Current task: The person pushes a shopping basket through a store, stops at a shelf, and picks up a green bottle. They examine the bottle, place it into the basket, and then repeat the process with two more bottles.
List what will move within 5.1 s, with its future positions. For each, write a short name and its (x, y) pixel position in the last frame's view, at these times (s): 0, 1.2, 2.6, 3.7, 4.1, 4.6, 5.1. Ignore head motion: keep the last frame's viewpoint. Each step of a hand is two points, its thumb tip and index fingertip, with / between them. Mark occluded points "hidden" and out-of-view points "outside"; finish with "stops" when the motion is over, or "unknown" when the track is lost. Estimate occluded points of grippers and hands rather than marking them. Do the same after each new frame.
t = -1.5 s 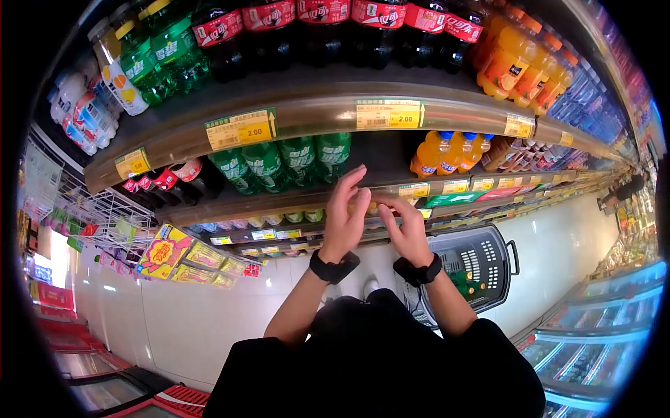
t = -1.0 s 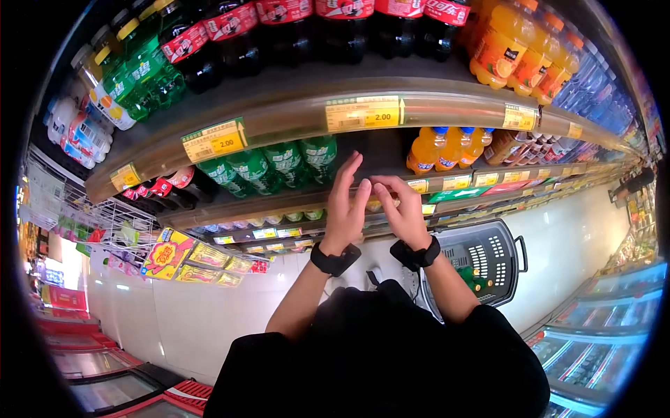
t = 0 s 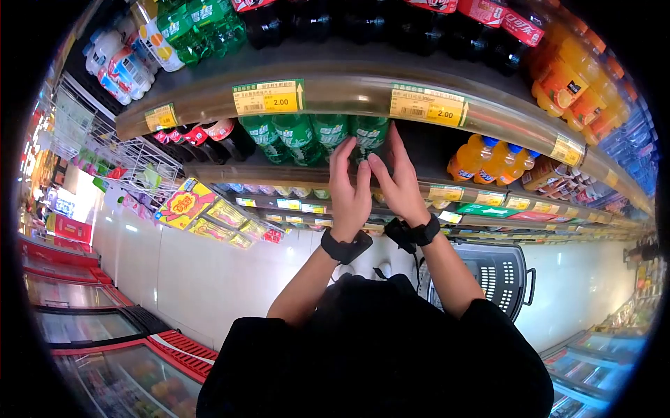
green Sprite bottle with yellow cap: (370, 136) (402, 145) (498, 366) (535, 371) (540, 341) (548, 322) (545, 322)
left hand: (363, 164)/(353, 139) (388, 164)/(383, 139) (474, 376)/(488, 357) (516, 379)/(530, 361) (524, 351)/(533, 332) (538, 335)/(540, 318) (537, 338)/(537, 323)
right hand: (373, 159)/(393, 127) (397, 153)/(422, 132) (486, 388)/(510, 374) (526, 391)/(542, 376) (536, 358)/(547, 344) (547, 340)/(556, 323) (550, 337)/(554, 319)

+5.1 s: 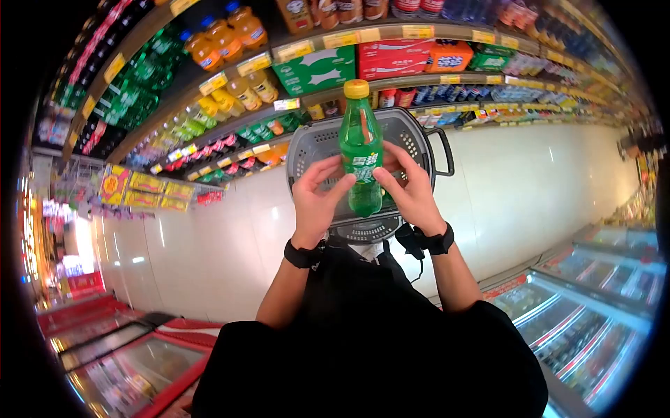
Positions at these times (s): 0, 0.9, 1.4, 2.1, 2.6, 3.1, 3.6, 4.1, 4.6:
green Sprite bottle with yellow cap: (361, 153) (312, 146) (322, 149) (356, 152) (330, 155) (343, 154) (354, 154) (361, 165) (358, 172)
left hand: (352, 180)/(341, 157) (317, 169)/(300, 146) (325, 171)/(311, 148) (369, 173)/(341, 150) (336, 180)/(317, 159) (346, 175)/(332, 153) (339, 158)/(341, 154) (347, 166)/(353, 166) (344, 165)/(350, 170)
right hand: (375, 174)/(379, 144) (430, 176)/(424, 144) (468, 321)/(491, 297) (365, 152)/(370, 144) (333, 157)/(353, 156) (360, 160)/(358, 152) (365, 155)/(364, 151) (373, 158)/(368, 167) (367, 156)/(365, 174)

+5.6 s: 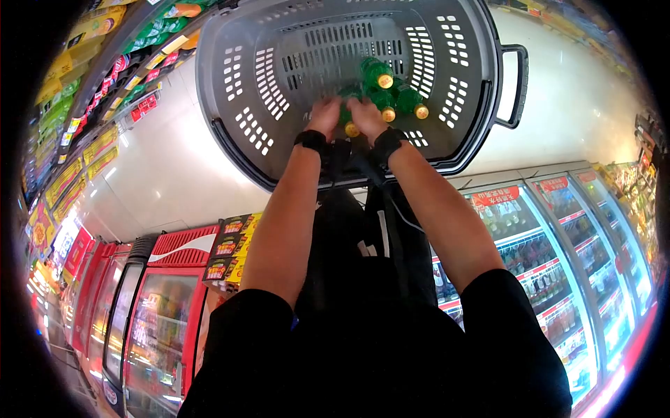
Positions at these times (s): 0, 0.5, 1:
left hand: (341, 96)/(333, 97) (346, 94)/(347, 96) (344, 93)/(346, 95)
right hand: (345, 102)/(351, 104) (347, 101)/(355, 99) (347, 100)/(360, 94)

